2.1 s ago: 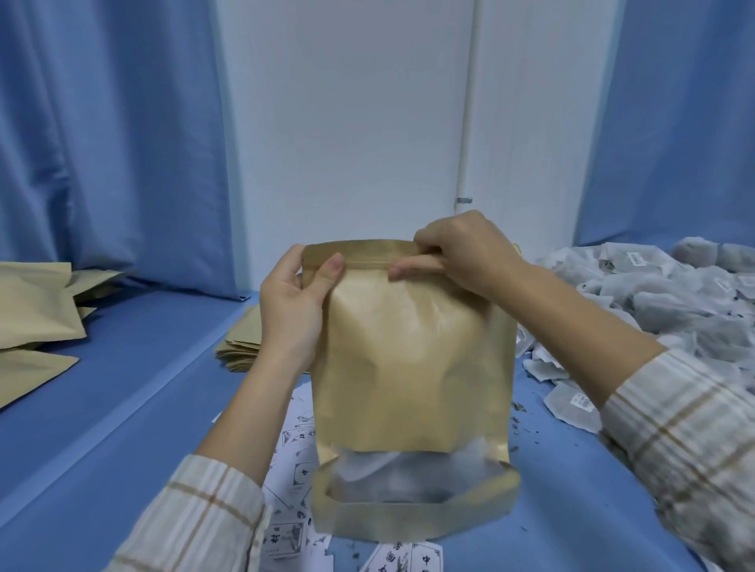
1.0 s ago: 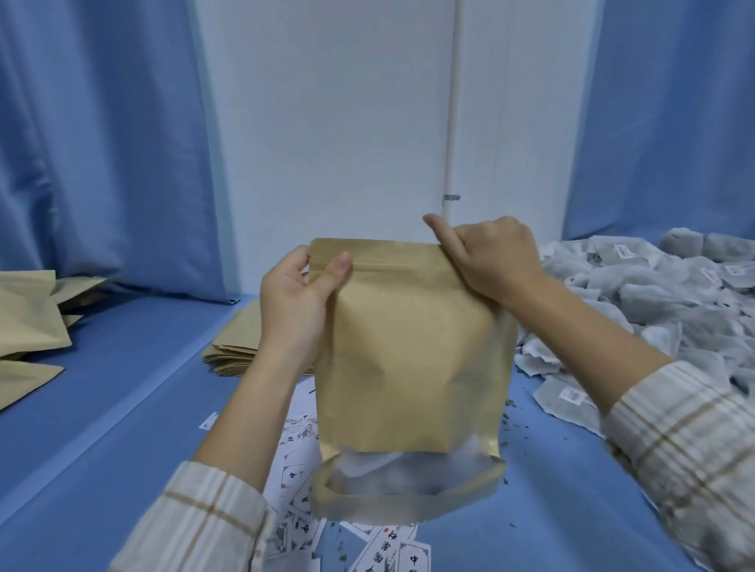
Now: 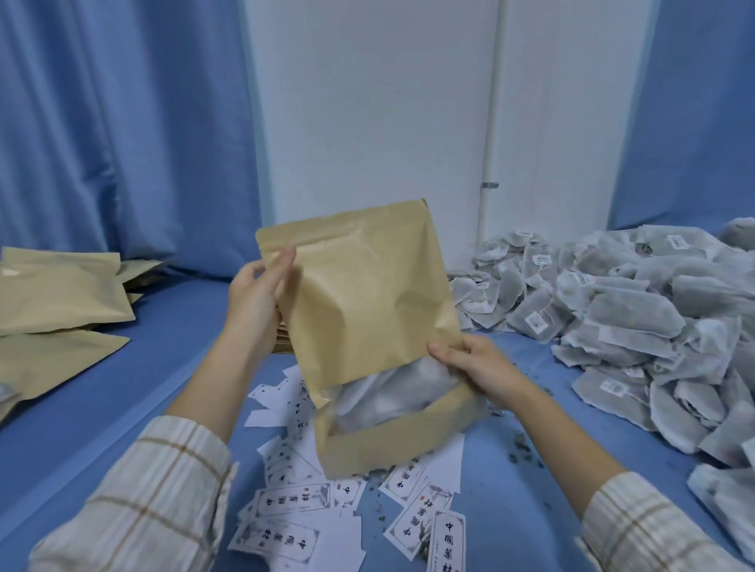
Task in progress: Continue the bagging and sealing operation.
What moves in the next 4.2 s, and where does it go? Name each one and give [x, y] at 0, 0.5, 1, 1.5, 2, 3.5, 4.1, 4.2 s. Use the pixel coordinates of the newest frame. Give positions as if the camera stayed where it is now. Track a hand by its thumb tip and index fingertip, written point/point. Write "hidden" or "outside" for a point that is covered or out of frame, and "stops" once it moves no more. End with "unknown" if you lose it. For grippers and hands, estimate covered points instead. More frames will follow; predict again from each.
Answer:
kraft paper pouch with window: [372, 334] [250, 269] outside outside outside hidden hidden hidden
kraft paper pouch with window: [289, 299] [289, 299] [289, 299] [299, 298] [261, 285] [408, 413] [392, 418] [395, 415]
left hand: [297, 247]/[291, 264] [128, 348]/[188, 348] [218, 341]/[238, 348] [283, 336]/[292, 347] [293, 330]/[288, 313] [448, 378]/[456, 400] [428, 384]/[423, 389] [432, 379]/[426, 386]
right hand: [427, 347]/[427, 356] [266, 284]/[270, 283] [220, 320]/[233, 315] [313, 344]/[318, 333] [316, 343]/[307, 327] [456, 398]/[454, 400] [485, 400]/[488, 387] [495, 401]/[489, 389]

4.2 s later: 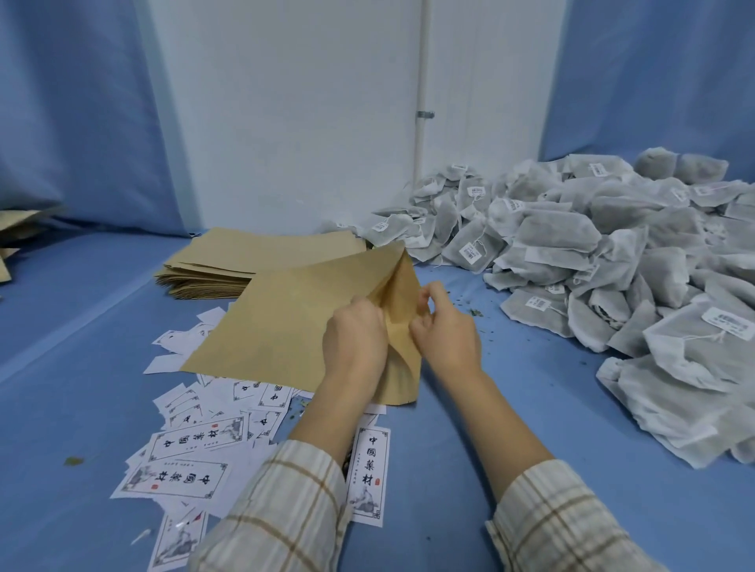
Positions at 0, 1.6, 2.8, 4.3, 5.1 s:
kraft paper pouch with window: [307, 327] [316, 319] [479, 338] [455, 326] [510, 349]
white herb sachet with tag: [704, 343] [704, 343] [646, 305] [574, 296] hidden
left hand: [359, 301]/[355, 311] [382, 282]/[386, 275] [539, 287]/[538, 279] [506, 265]/[501, 261] [583, 314]/[585, 304]
right hand: [425, 319]/[419, 308] [399, 296]/[392, 294] [643, 282]/[703, 264] [590, 299]/[587, 293] [561, 336]/[564, 354]

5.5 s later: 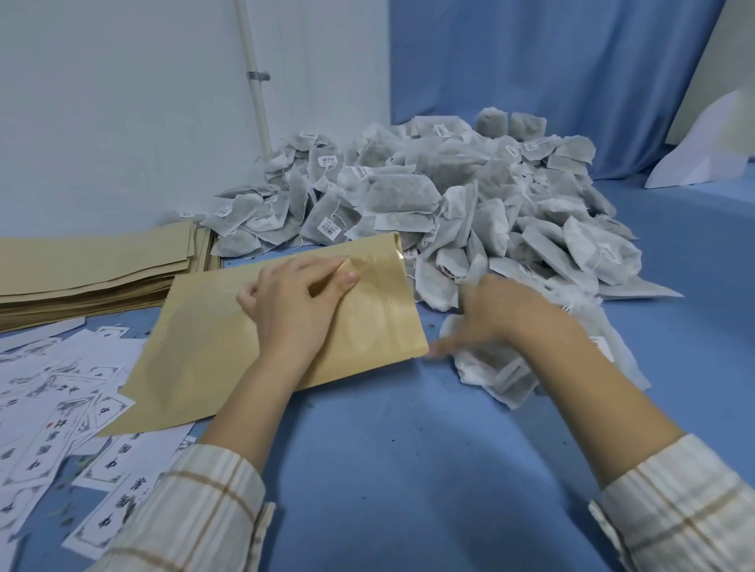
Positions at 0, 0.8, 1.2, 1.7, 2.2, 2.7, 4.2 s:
kraft paper pouch with window: [271, 334] [258, 337] [316, 310] [276, 314] [257, 339] [310, 325] [288, 307]
white herb sachet with tag: [495, 330] [454, 263] hidden hidden hidden hidden hidden
white herb sachet with tag: [493, 372] [493, 372] [493, 372] [493, 372] [441, 277] hidden hidden
left hand: [351, 259]/[350, 256] [333, 266]/[330, 259] [388, 272]/[385, 250] [345, 241]/[344, 231] [335, 270]/[334, 264] [378, 273]/[380, 260] [344, 242]/[343, 227]
right hand: [425, 349]/[466, 316] [479, 237]/[488, 219] [418, 248]/[403, 264] [408, 271]/[397, 261] [448, 251]/[434, 233] [380, 289]/[359, 301] [409, 246]/[404, 266]

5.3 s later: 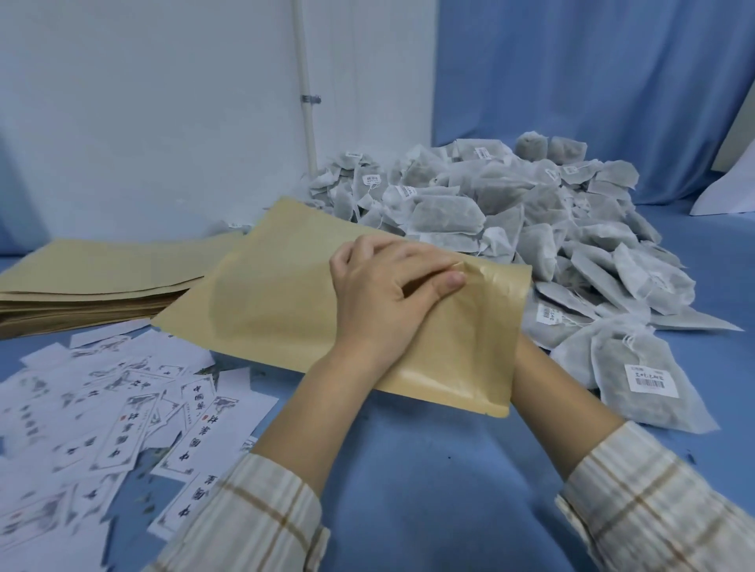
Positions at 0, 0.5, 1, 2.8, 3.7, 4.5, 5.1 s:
kraft paper pouch with window: [348, 307] [25, 394] outside outside outside [179, 235] [180, 237]

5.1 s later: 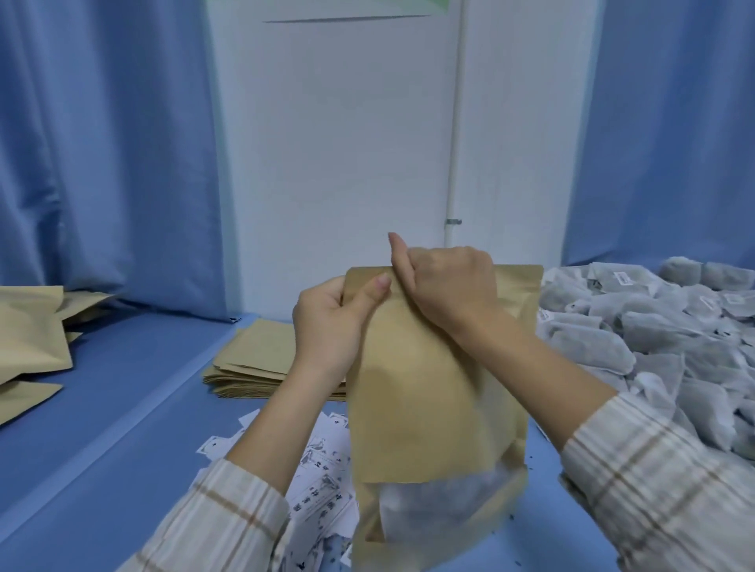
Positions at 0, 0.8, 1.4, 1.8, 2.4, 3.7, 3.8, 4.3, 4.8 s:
kraft paper pouch with window: [436, 407] [435, 405] [420, 397] [415, 378] [451, 378] outside stops
kraft paper pouch with window: [260, 348] [260, 348] [260, 348] [260, 348] [260, 348] [260, 348] [260, 348] [221, 339] [182, 406]
left hand: [389, 271]/[368, 308] [371, 283]/[375, 292] [353, 283]/[356, 293] [347, 268]/[351, 281] [492, 361]/[517, 365] [223, 374]/[238, 370] [237, 377]/[248, 371] [259, 375]/[263, 380] [264, 399]/[267, 344]
right hand: [407, 236]/[435, 282] [413, 232]/[447, 279] [460, 232]/[498, 280] [508, 220]/[529, 271] [513, 311]/[476, 331] [216, 352]/[216, 345] [229, 355]/[234, 343] [280, 404]/[274, 392] [308, 355]/[292, 352]

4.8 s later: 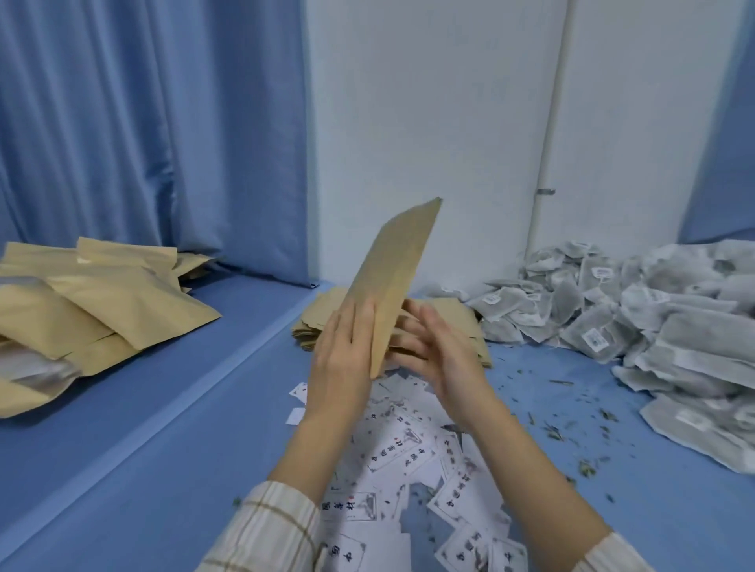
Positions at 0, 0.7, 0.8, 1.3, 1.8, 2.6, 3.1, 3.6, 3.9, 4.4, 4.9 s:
kraft paper pouch with window: [389, 283] [582, 450] [607, 465] [622, 465] [570, 444] [554, 443] [561, 449] [549, 435] [586, 457] [625, 450] [630, 448]
white herb sachet with tag: [709, 436] [709, 436] [709, 436] [709, 436] [709, 436] [709, 436] [709, 436] [709, 436] [667, 421] [668, 407] hidden
left hand: [360, 349]/[366, 296] [592, 424]/[571, 413] [608, 417]/[587, 427] [574, 396]/[585, 430] [586, 397]/[577, 406] [590, 404]/[587, 409] [639, 414]/[640, 430] [609, 404]/[610, 384] [584, 386]/[586, 380] [584, 393]/[593, 387] [623, 404]/[633, 394]
right hand: [410, 307]/[389, 305] [562, 416]/[560, 422] [573, 418]/[566, 424] [587, 430]/[570, 434] [600, 414]/[593, 424] [619, 420]/[618, 412] unknown

